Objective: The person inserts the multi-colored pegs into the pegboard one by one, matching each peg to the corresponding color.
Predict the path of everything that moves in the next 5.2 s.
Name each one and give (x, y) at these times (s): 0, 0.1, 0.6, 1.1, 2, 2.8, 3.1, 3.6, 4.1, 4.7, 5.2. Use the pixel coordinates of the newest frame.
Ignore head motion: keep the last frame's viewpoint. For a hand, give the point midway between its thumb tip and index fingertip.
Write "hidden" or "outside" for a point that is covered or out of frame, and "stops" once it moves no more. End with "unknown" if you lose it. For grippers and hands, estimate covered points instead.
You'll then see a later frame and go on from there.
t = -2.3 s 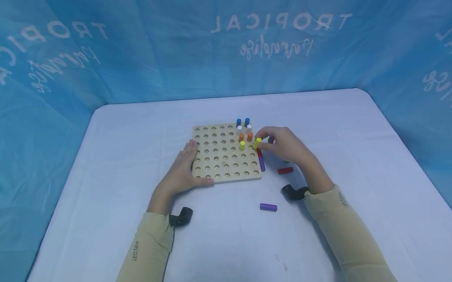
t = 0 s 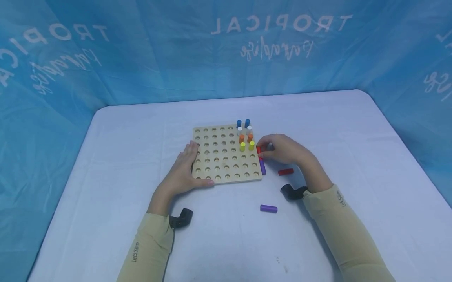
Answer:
red peg: (259, 153) (259, 152) (258, 149) (258, 146) (251, 145) (245, 152) stops
right hand: (259, 154) (259, 154) (258, 151) (257, 148) (250, 147) (244, 155) (244, 155) (243, 157) (256, 153) (278, 173) (280, 173)

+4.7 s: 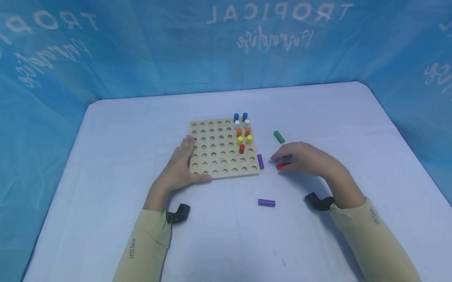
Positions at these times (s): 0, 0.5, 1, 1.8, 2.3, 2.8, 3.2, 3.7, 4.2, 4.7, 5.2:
red peg: (283, 166) (282, 164) (268, 149) (253, 145) stops
right hand: (276, 168) (278, 167) (269, 153) (254, 149) (252, 150) (251, 151) (251, 151) (257, 150) (261, 160) (260, 162) (258, 157)

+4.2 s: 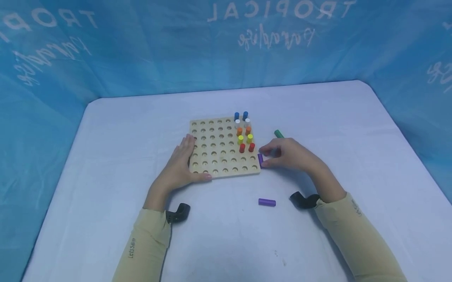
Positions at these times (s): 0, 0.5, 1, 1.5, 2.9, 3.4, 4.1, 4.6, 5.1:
purple peg: (261, 161) (261, 159) (259, 154) (244, 156) stops
purple peg: (267, 202) (267, 202) (267, 202) (267, 202) (267, 202) (267, 202) (265, 192) (258, 166) (254, 155)
right hand: (261, 159) (261, 162) (258, 157) (244, 158) (244, 159) (258, 181) (263, 197) (258, 170) (255, 156)

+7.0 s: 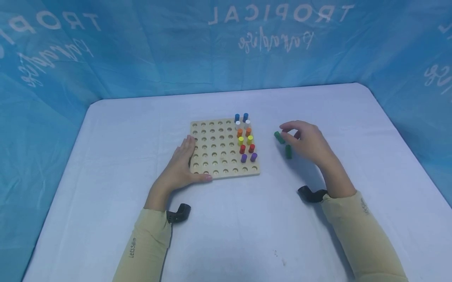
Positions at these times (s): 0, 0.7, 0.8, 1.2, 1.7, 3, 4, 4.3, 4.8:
green peg: (279, 137) (278, 136) (277, 135) (274, 132) (265, 142) (244, 166) stops
right hand: (280, 133) (277, 137) (277, 136) (274, 136) (265, 147) (245, 171) (265, 148) (283, 147) (282, 152)

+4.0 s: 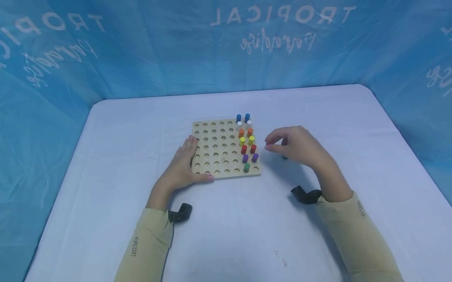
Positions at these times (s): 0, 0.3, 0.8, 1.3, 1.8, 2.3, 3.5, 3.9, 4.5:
green peg: (285, 157) (285, 157) (284, 149) (281, 146) (273, 147) (263, 158) (258, 166) stops
right hand: (267, 149) (285, 147) (284, 153) (280, 150) (272, 149) (261, 159) (259, 169) stops

